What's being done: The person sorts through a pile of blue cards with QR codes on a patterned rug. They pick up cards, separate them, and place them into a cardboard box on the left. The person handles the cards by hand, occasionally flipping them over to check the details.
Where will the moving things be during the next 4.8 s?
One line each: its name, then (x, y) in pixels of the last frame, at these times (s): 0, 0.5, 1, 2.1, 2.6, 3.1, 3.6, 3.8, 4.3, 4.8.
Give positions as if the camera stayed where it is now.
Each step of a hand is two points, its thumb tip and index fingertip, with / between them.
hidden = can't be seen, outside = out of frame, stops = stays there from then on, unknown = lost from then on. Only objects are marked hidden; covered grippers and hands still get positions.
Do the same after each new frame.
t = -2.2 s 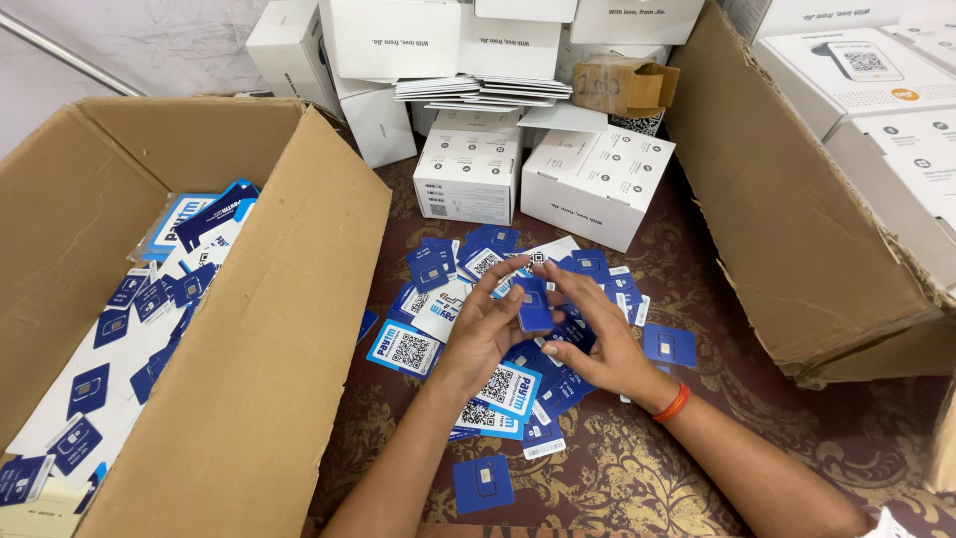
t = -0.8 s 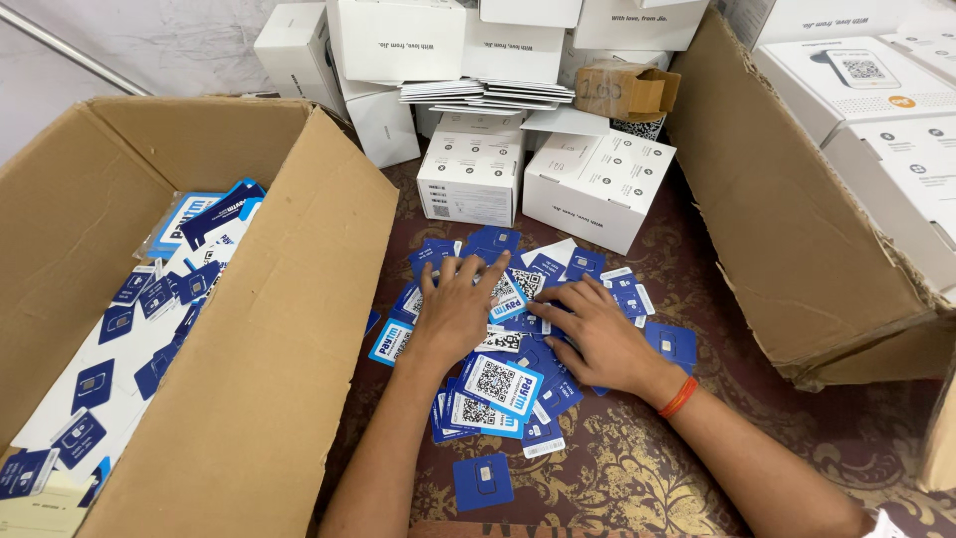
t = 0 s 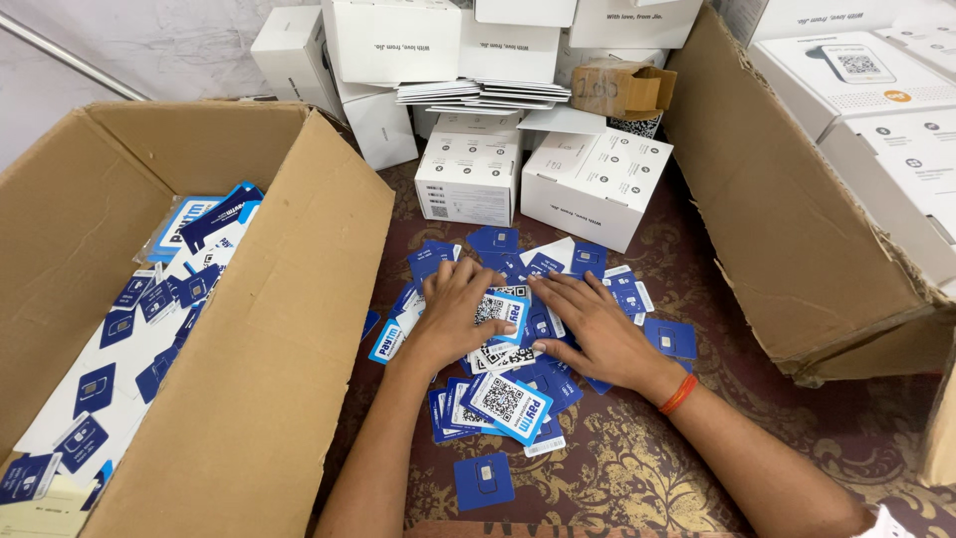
bunch of Paytm and black-and-white QR cards: (503, 315) (524, 298) (513, 271) (531, 286) (528, 284) (525, 286) (473, 268) (470, 269) (508, 286) (520, 294)
left hand: (513, 334)/(502, 285) (522, 302)/(517, 268) (487, 265)/(485, 266) (508, 282)/(516, 279) (509, 280)/(513, 274) (508, 282)/(510, 278) (459, 267)/(460, 259) (456, 271)/(454, 262) (486, 276)/(486, 264) (504, 284)/(494, 273)
right hand: (536, 348)/(533, 282) (568, 305)/(559, 283) (583, 282)/(588, 280) (545, 336)/(555, 328) (540, 341)/(537, 297) (564, 302)/(565, 276) (526, 343)/(527, 278) (520, 351)/(525, 279) (551, 313)/(546, 282) (555, 306)/(550, 277)

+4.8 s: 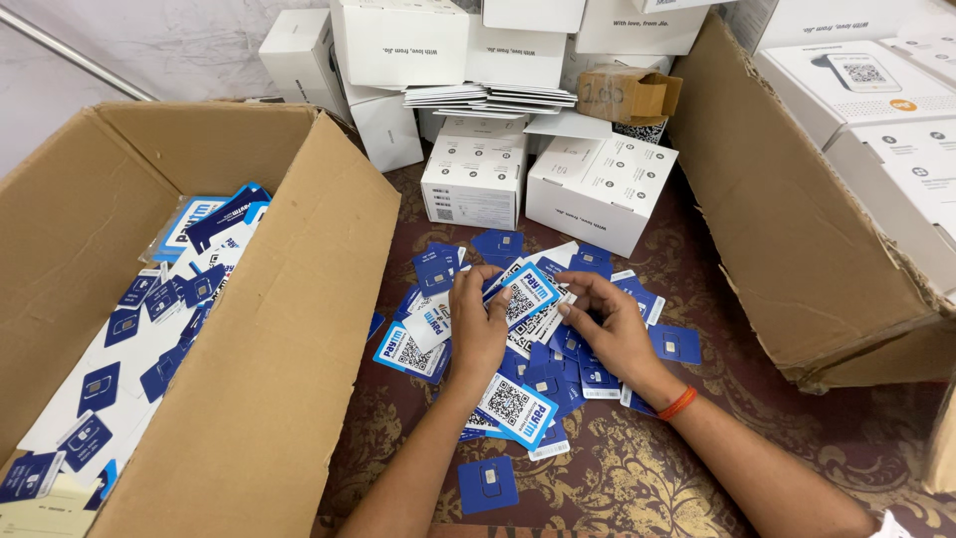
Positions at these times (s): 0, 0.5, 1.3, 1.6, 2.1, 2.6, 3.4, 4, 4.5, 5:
bunch of Paytm and black-and-white QR cards: (527, 297) (534, 292) (541, 297) (533, 292) (543, 298) (526, 284) (351, 203) hidden hidden hidden
Paytm QR card: (409, 351) (409, 351) (409, 351) (409, 351) (409, 351) (409, 351) (409, 351) (409, 351) (433, 360) (426, 362)
left hand: (510, 287)/(500, 276) (507, 282)/(496, 274) (522, 289)/(517, 271) (503, 282)/(502, 272) (522, 289)/(520, 277) (503, 276)/(503, 262) (334, 239)/(311, 216) (386, 246)/(389, 212) (439, 288)/(384, 266) (531, 334)/(502, 277)
right hand: (561, 310)/(556, 281) (580, 287)/(575, 283) (568, 300)/(582, 291) (575, 300)/(573, 274) (575, 294)/(586, 286) (588, 282)/(595, 284) (589, 280)/(575, 293) (570, 288)/(569, 287) (552, 314)/(575, 267) (539, 341)/(545, 277)

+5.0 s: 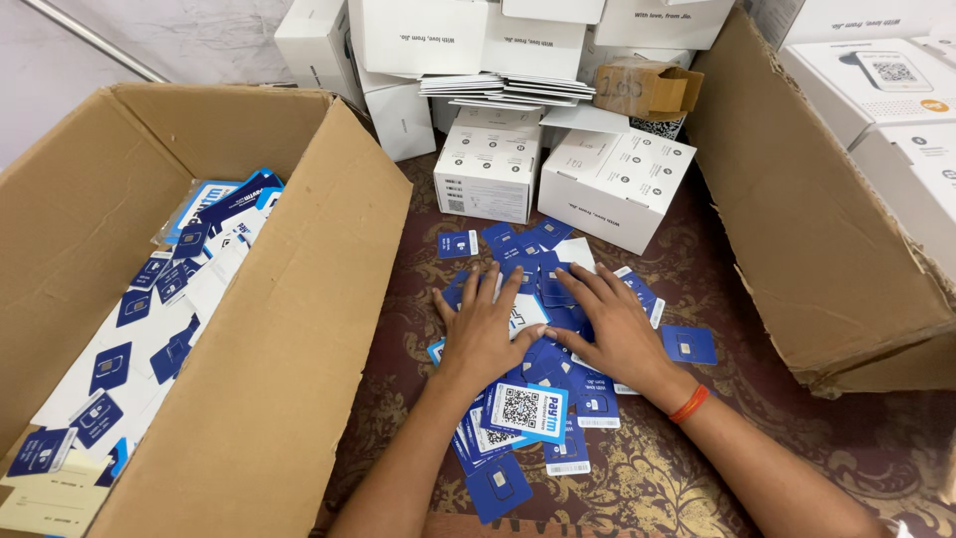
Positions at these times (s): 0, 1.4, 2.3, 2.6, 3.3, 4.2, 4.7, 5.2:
stack of blue SIM and Paytm cards: (523, 314) (524, 306) (548, 318) (544, 318) (539, 311) (522, 306) (530, 309) (548, 316)
blue SIM card: hidden hidden hidden hidden hidden (579, 307) (569, 289) (549, 303)
left hand: (543, 330)/(516, 271) (518, 279)/(524, 273) (523, 287)/(554, 291) (516, 283)/(546, 292) (532, 291)/(545, 282) (521, 292)/(516, 269) (528, 296)/(523, 273) (529, 297)/(545, 278)
right hand: (552, 336)/(560, 272) (552, 338)/(560, 301) (554, 336)/(566, 275) (569, 312)/(570, 269) (570, 311)/(566, 279) (580, 306)/(582, 284) (583, 300)/(581, 269) (557, 326)/(560, 282)

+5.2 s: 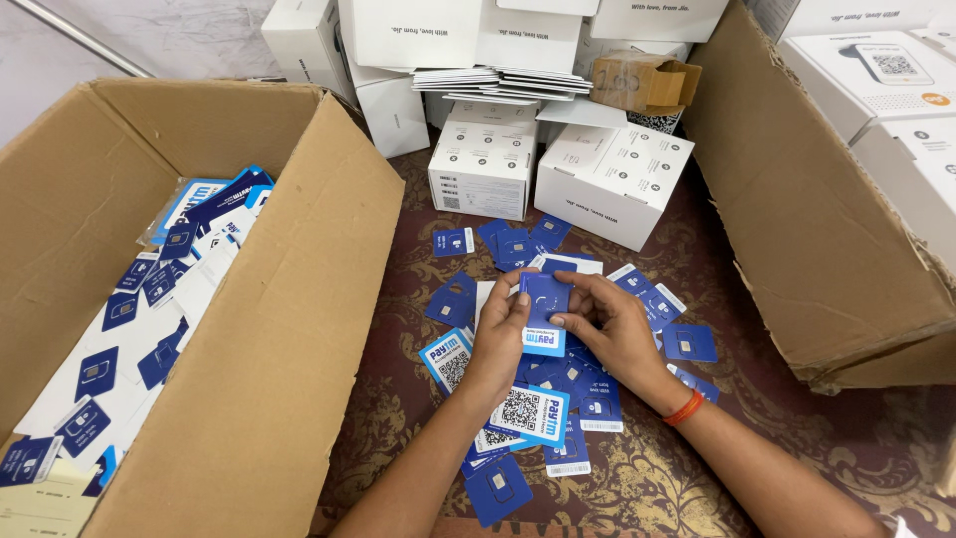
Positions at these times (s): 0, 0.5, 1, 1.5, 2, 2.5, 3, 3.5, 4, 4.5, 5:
stack of blue SIM and Paytm cards: (544, 312) (520, 300) (507, 295) (508, 298) (510, 297) (525, 301) (538, 309) (563, 316) (573, 321) (539, 294) (537, 292)
Paytm QR card: (529, 412) (529, 412) (531, 384) (529, 375) (543, 350) (552, 356) stops
blue SIM card: (545, 299) (519, 287) (504, 280) (506, 284) (509, 285) (525, 291) (537, 298) (555, 306) hidden hidden hidden
blue SIM card: hidden hidden hidden hidden (575, 301) (593, 281) (571, 305) (590, 306) (573, 313) (540, 291) (537, 289)
left hand: (525, 293)/(540, 273) (503, 284)/(511, 264) (489, 281)/(493, 259) (488, 282)/(495, 262) (494, 283)/(500, 262) (514, 286)/(518, 264) (524, 292)/(528, 271) (553, 309)/(543, 280) (565, 315)/(549, 286) (525, 291)/(506, 267) (523, 291)/(502, 268)
right hand: (553, 322)/(556, 278) (553, 323)/(559, 269) (566, 331)/(556, 286) (564, 370)/(546, 302) (570, 332)/(564, 287) (600, 282)/(604, 265) (578, 293)/(579, 281) (599, 278)/(602, 266) (595, 293)/(588, 274) (553, 336)/(556, 272) (548, 336)/(556, 274)

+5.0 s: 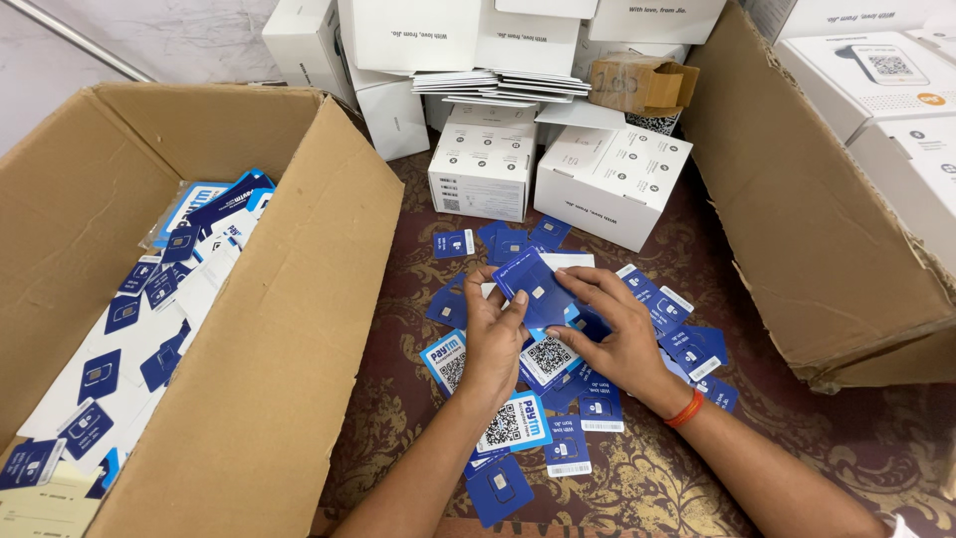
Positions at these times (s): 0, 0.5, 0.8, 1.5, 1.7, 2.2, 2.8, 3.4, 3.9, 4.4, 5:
stack of blue SIM and Paytm cards: (536, 293) (538, 294) (538, 294) (539, 294) (540, 297) (505, 289) (507, 291) (512, 292) (553, 297) (568, 301) (577, 306)
Paytm QR card: (550, 357) (550, 357) (550, 357) (550, 357) (550, 357) (550, 357) (562, 344) (584, 302) stops
blue SIM card: (536, 290) (538, 290) (538, 290) (542, 285) (540, 286) (494, 279) (497, 279) (501, 280) hidden hidden hidden
left hand: (522, 292)/(502, 269) (522, 294)/(512, 268) (524, 295)/(512, 267) (536, 294)/(523, 266) (544, 302)/(534, 264) (501, 291)/(481, 256) (501, 290)/(482, 256) (506, 291)/(487, 258) (546, 303)/(542, 282) (543, 298)/(545, 272) (552, 300)/(554, 270)
right hand: (547, 337)/(555, 275) (560, 318)/(553, 268) (562, 317)/(560, 275) (563, 318)/(564, 295) (560, 319)/(560, 297) (554, 326)/(559, 275) (548, 381)/(546, 314) (561, 319)/(582, 274) (549, 331)/(576, 274) (555, 324)/(574, 271) (582, 298)/(577, 265)

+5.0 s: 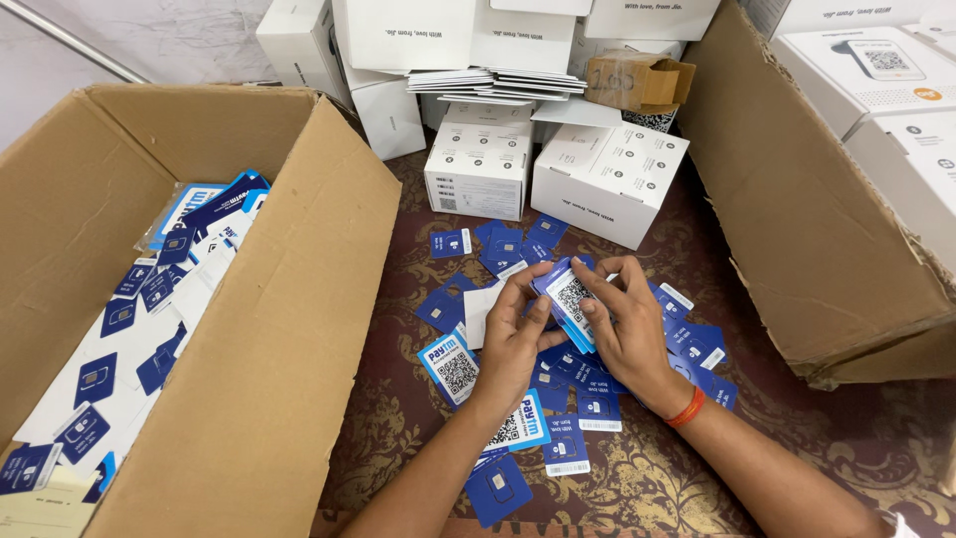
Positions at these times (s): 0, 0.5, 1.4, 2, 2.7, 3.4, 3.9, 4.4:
stack of blue SIM and Paytm cards: (575, 303) (552, 285) (134, 277) (138, 322) stops
Paytm QR card: (578, 303) (552, 285) hidden hidden hidden hidden hidden hidden
left hand: (551, 298)/(552, 267) (534, 282)/(519, 247) (166, 224)/(57, 238) (530, 245)/(494, 205) (580, 303)/(557, 249) stops
right hand: (581, 296)/(576, 263) (609, 304)/(582, 252) (559, 315)/(559, 275) (555, 321)/(570, 270) outside/(942, 51) unknown

